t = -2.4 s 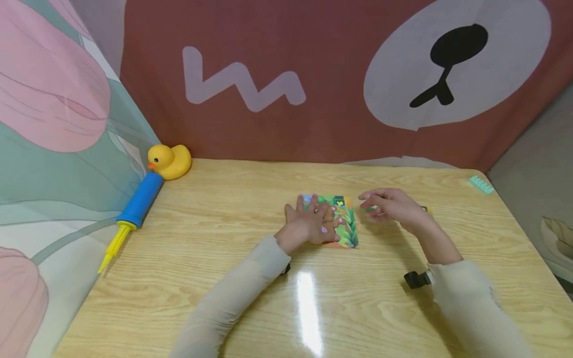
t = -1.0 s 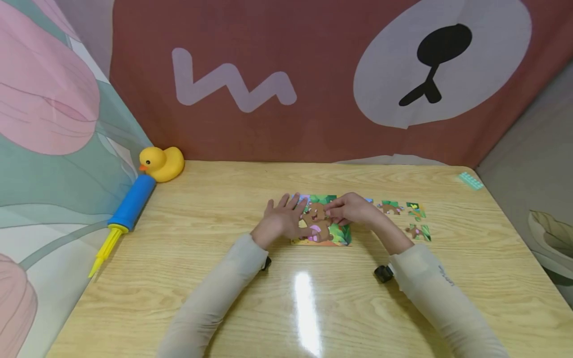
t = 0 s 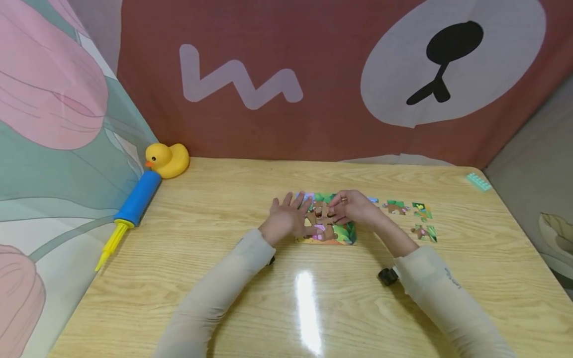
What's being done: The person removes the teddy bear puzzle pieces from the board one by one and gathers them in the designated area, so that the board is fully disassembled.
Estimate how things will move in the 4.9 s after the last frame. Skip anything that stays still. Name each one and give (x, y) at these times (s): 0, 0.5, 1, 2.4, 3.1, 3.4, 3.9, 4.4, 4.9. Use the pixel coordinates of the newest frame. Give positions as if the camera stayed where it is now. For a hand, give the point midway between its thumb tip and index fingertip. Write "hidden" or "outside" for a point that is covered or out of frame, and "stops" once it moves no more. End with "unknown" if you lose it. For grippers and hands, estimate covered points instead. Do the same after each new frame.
brown bear-face center puzzle piece: (326, 216) (329, 215) (350, 214) (399, 225) stops
right hand: (334, 209) (338, 207) (359, 205) (408, 218) (416, 214) (411, 208) (364, 200) (335, 200) (315, 205)

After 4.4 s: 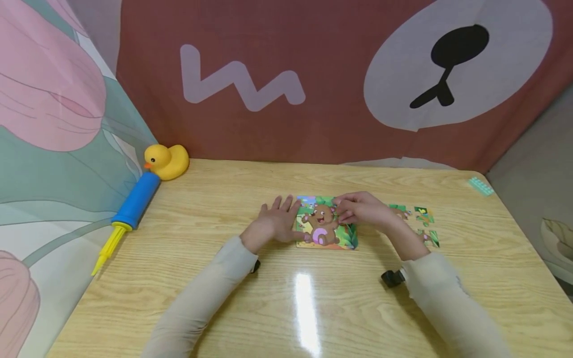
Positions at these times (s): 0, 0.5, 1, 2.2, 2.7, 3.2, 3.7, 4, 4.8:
green and yellow edge puzzle piece with bear paw: (306, 221) (306, 221) (305, 221) (311, 219) (343, 211) (366, 215) (377, 223) stops
right hand: (337, 203) (316, 208) (316, 214) (323, 210) (351, 205) (374, 207) (386, 212) (386, 215) (390, 211)

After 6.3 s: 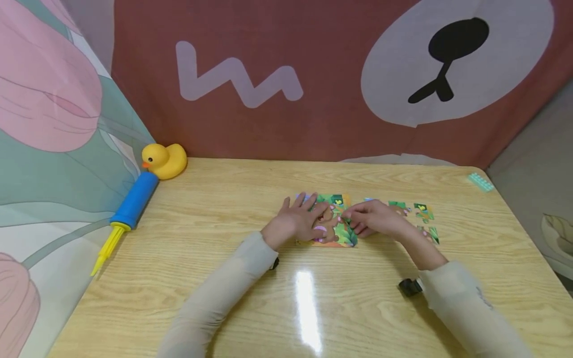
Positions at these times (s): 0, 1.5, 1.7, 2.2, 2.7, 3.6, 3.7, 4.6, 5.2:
green leafy corner puzzle piece: (346, 237) (346, 232) (355, 230) (392, 237) (427, 249) (436, 257) stops
right hand: (348, 217) (353, 220) (362, 218) (396, 224) (430, 237) (448, 238) (449, 236) (405, 215) (347, 213)

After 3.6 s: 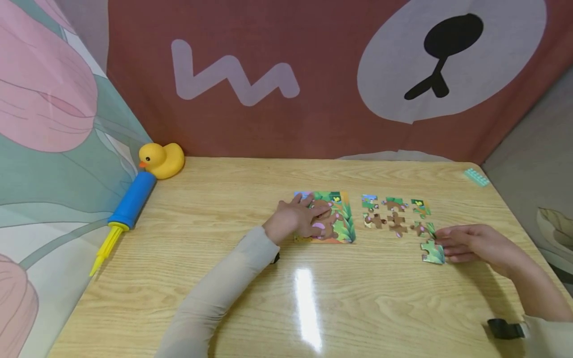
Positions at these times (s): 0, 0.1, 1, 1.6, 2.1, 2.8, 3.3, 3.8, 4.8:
pink and brown bear-belly puzzle piece: (323, 234) (323, 234) (323, 234) (323, 234) (323, 234) (322, 232) (325, 230) (340, 226) (390, 230)
right hand: (444, 233) (446, 232) (403, 211) (345, 210) (331, 220) (335, 224) (336, 222) (349, 217) (399, 221)

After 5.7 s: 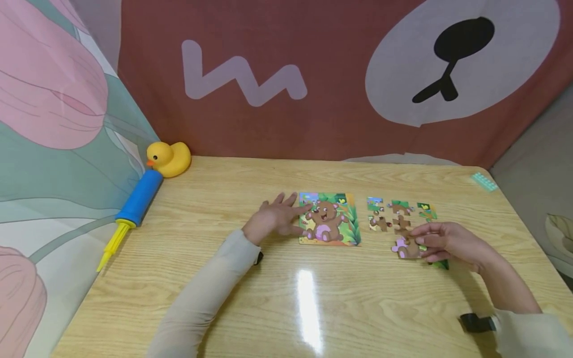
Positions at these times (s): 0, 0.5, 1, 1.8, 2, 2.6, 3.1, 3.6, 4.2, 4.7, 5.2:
yellow corner puzzle piece with bear foot: (308, 235) (308, 235) (308, 235) (308, 235) (308, 235) (308, 235) (308, 235) (308, 233) (310, 232) (331, 227) (366, 228)
right hand: (418, 238) (425, 234) (430, 232) (394, 211) (376, 211) (329, 213) (318, 216) (314, 220) (317, 221) (335, 216) (373, 218)

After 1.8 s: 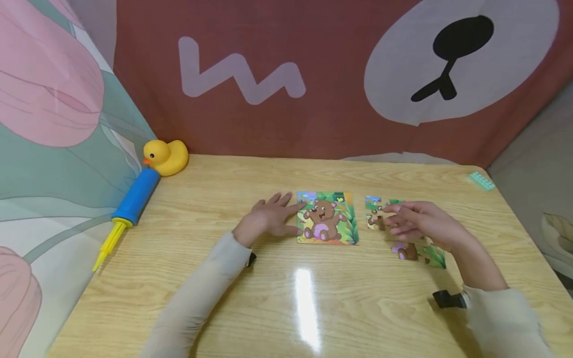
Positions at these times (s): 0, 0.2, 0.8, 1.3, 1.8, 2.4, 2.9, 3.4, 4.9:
yellow corner puzzle piece with bear foot: (306, 234) (306, 234) (306, 234) (306, 234) (307, 232) (308, 231) (329, 226) (364, 227) (382, 247)
right hand: (392, 210) (374, 210) (327, 213) (316, 216) (312, 219) (315, 220) (333, 215) (371, 217) (387, 235)

